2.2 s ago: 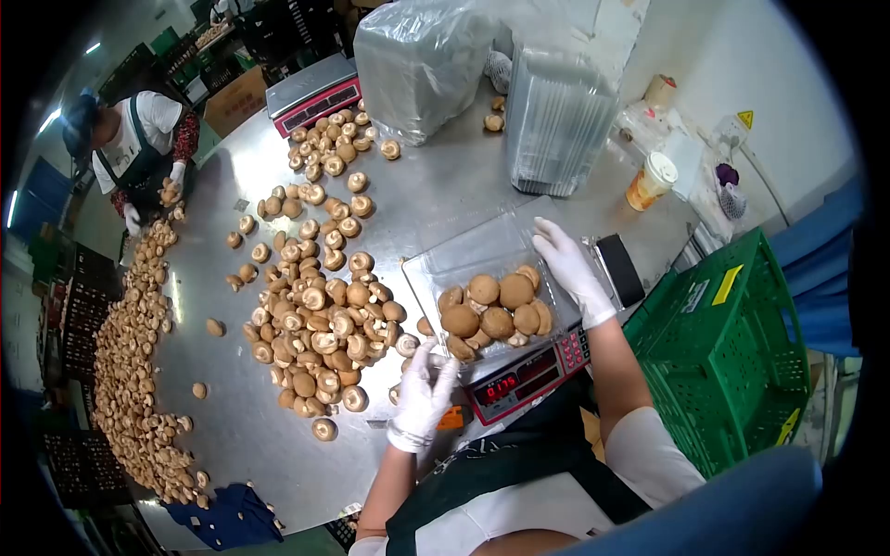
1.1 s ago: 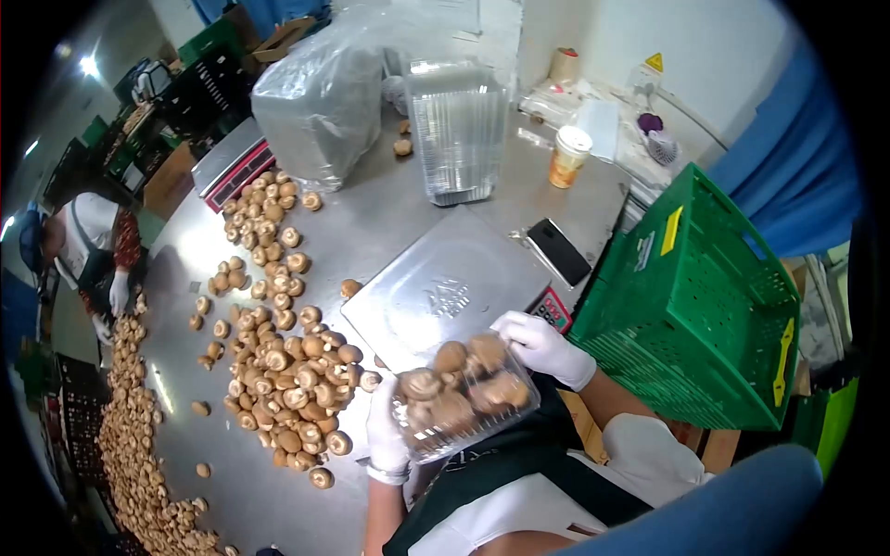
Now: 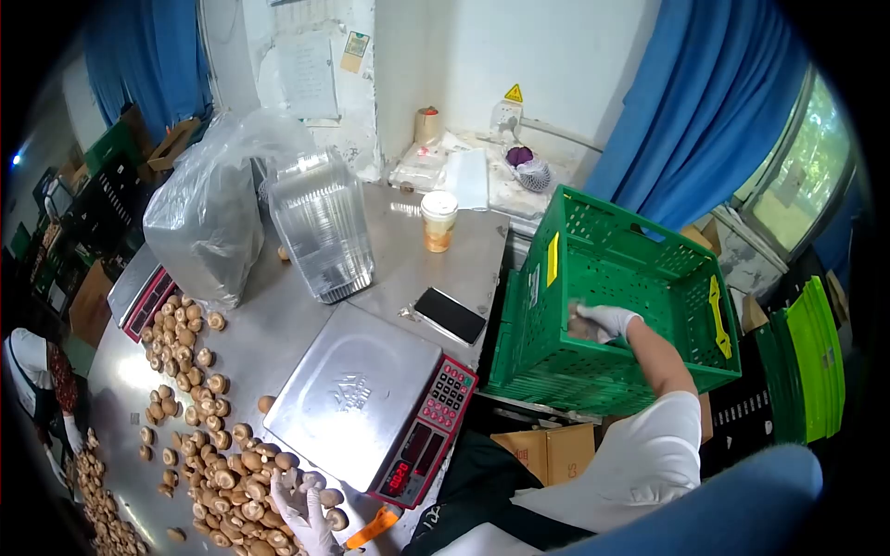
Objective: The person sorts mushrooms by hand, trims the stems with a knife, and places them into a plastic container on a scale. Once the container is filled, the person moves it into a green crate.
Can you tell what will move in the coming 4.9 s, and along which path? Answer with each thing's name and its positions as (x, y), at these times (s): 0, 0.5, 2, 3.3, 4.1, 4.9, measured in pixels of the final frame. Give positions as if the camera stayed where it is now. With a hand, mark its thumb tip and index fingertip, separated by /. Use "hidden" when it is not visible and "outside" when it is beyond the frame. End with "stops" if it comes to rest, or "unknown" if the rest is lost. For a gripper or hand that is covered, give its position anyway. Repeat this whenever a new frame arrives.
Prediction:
orange utility knife: (370, 530) (370, 530) (370, 530) outside outside outside
left hand: (316, 490)/(285, 468) (290, 514)/(254, 499) (307, 503)/(288, 492) outside outside outside
right hand: (576, 307)/(572, 321) (514, 208)/(513, 191) (403, 437)/(393, 443) outside/(340, 554) (327, 534)/(295, 526) (313, 533)/(291, 530)

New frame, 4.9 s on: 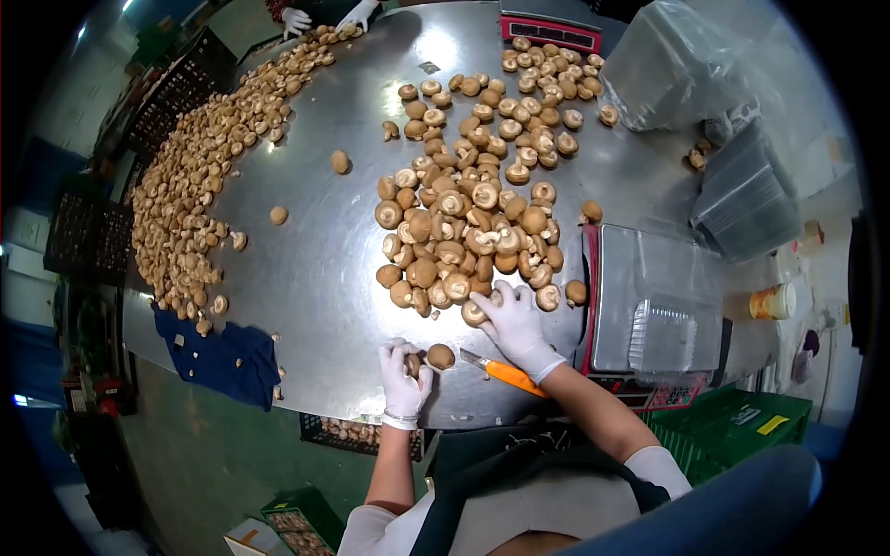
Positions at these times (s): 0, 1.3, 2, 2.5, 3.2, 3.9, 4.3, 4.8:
handful of brown mushrooms: (481, 306) (673, 326) (670, 335) stops
handful of brown mushrooms: (416, 366) (495, 357) (423, 394) hidden hidden hidden hidden hidden
brown mushroom: (441, 357) (441, 357) (504, 351) (472, 359) (449, 381) (399, 429) hidden hidden
brown mushroom: hidden hidden hidden hidden hidden hidden (510, 308) (500, 358)
pair of brown mushrooms: hidden hidden hidden hidden hidden hidden (522, 341) (518, 394)
left hand: (422, 366)/(415, 352) (506, 362)/(503, 337) (443, 401)/(427, 375) (344, 427)/(323, 401) (426, 395)/(443, 358) (390, 427)/(405, 411) (366, 399)/(358, 387) (498, 371)/(498, 341)
right hand: (484, 322)/(476, 297) (659, 355)/(667, 339) (497, 364)/(498, 340) (467, 370)/(458, 347) (526, 297)/(549, 259) (530, 292)/(545, 264) (529, 300)/(509, 310) (522, 355)/(492, 365)

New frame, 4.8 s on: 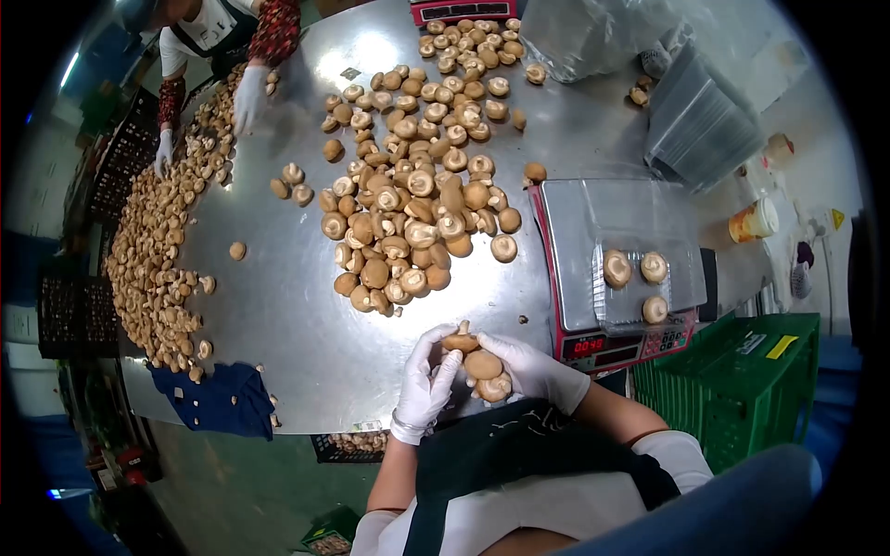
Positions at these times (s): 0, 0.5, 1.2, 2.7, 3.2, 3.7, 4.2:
orange utility knife: (494, 355) (494, 355) (494, 355) (485, 360) (467, 387) stops
brown mushroom: (460, 341) (430, 354) (519, 349) (418, 389) (430, 393) stops
pair of brown mushrooms: (488, 374) (510, 374) (669, 332) (419, 418) (443, 415) stops
left hand: (460, 355)/(453, 325) (410, 369)/(419, 329) (494, 354)/(519, 319) (407, 396)/(407, 372) (444, 402)/(416, 387) (433, 406)/(416, 391) (434, 403)/(419, 386)
right hand: (481, 333)/(456, 349) (503, 365)/(482, 354) (684, 322)/(669, 290) (483, 377)/(479, 363) (474, 393)/(465, 381) stops

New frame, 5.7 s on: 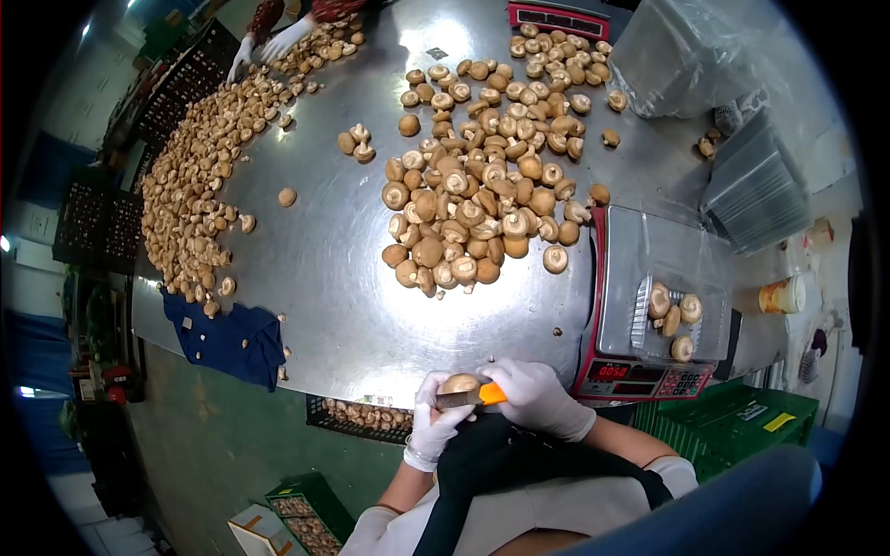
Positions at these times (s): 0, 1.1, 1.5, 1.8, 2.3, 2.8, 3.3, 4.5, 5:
orange utility knife: (488, 393) (485, 393) (518, 341) (517, 323) (495, 334) (515, 342) stops
brown mushroom: (458, 388) (447, 386) (381, 384) (355, 381) (405, 361) (613, 338) (688, 323) hidden hidden
pair of brown mushrooms: hidden (432, 407) (390, 407) (365, 408) (410, 387) (615, 348) hidden hidden hidden
left hand: (472, 402)/(460, 381) (465, 405)/(432, 372) (375, 393)/(366, 369) (332, 393)/(341, 363) (388, 367)/(389, 340) (544, 347)/(537, 305) (504, 224)/(487, 189) (460, 372)/(425, 336) (430, 367)/(410, 341)
right hand: (495, 393)/(488, 375) (486, 401)/(477, 367) (520, 366)/(518, 337) (523, 336)/(520, 318) (507, 342)/(501, 316) (615, 351)/(609, 317) (684, 329)/(697, 295) (527, 318)/(528, 284) (523, 332)/(516, 307)

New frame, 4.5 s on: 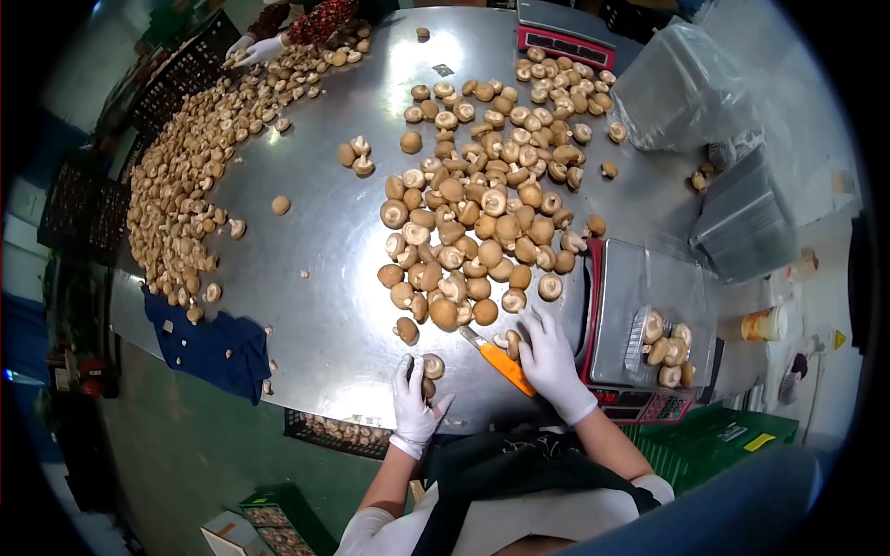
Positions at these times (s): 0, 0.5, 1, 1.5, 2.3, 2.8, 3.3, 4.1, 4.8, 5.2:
handful of brown mushrooms: (428, 378) (418, 374) (389, 394) (328, 398) (388, 360) (388, 360) (388, 360) (383, 349) (382, 357) (394, 361)
large brown mushroom: (444, 313) (444, 313) (444, 313) (444, 313) (444, 313) (444, 313) (444, 313) (444, 313) (468, 315) (485, 317)
left hand: (452, 395)/(419, 358) (424, 390)/(404, 363) (385, 397)/(382, 375) (333, 396)/(314, 384) (581, 460)/(541, 375) (419, 371)/(479, 292) (371, 370)/(440, 296) (414, 360)/(372, 326) (368, 345)/(379, 333) (353, 359)/(396, 342)
right hand: (522, 345)/(525, 312) (518, 359)/(511, 333) (489, 374)/(478, 350) (466, 390)/(448, 370) (552, 511)/(515, 394) unknown

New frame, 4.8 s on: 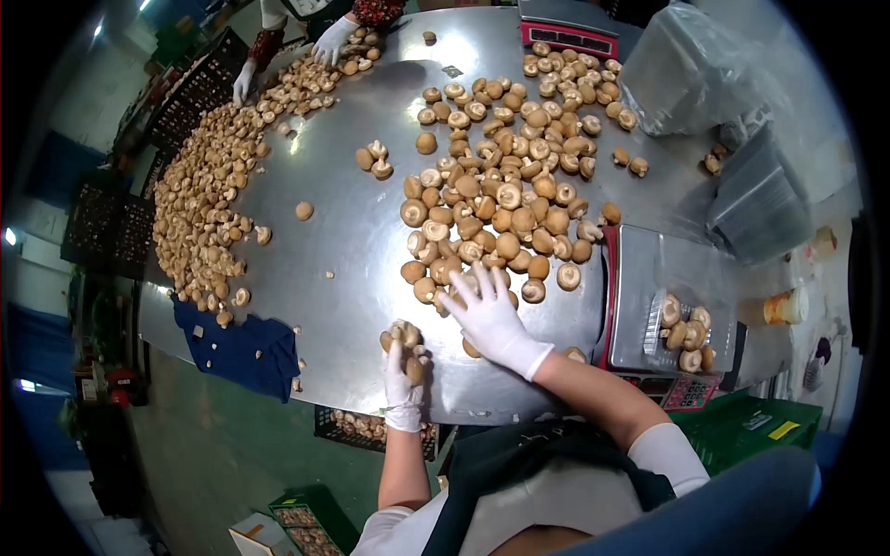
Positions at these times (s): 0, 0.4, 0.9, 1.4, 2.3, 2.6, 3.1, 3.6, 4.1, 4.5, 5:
handful of brown mushrooms: (406, 350) (417, 354) (582, 325) (699, 343) hidden hidden hidden hidden hidden hidden hidden
large brown mushroom: (487, 306) (502, 306) (666, 358) (716, 342) hidden hidden hidden hidden hidden hidden hidden
brown mushroom: hidden hidden hidden hidden (480, 305) (453, 324) (489, 299) hidden hidden hidden hidden
brown mushroom: hidden hidden hidden hidden (597, 231) (588, 232) (601, 333) (710, 335) hidden hidden hidden
brown mushroom: hidden hidden hidden hidden hidden hidden hidden hidden (536, 251) (547, 270) (580, 259)
left hand: (392, 338)/(403, 327) (378, 352)/(419, 335) (584, 355)/(585, 309) (687, 371)/(716, 322) (477, 285)/(483, 282) (430, 310)/(448, 296) (472, 285)/(487, 269) (687, 337)/(703, 311) (539, 278)/(550, 245) (548, 276)/(556, 256) (580, 265)/(589, 246)
right hand: (467, 317)/(447, 295) (491, 312)/(486, 295) (681, 354)/(650, 333) (710, 355)/(731, 318) (543, 284)/(550, 252) (559, 245)/(567, 228) (580, 336)/(589, 312) (695, 341)/(708, 307) (736, 356)/(744, 336) (729, 360)/(736, 341) (748, 316)/(751, 299)

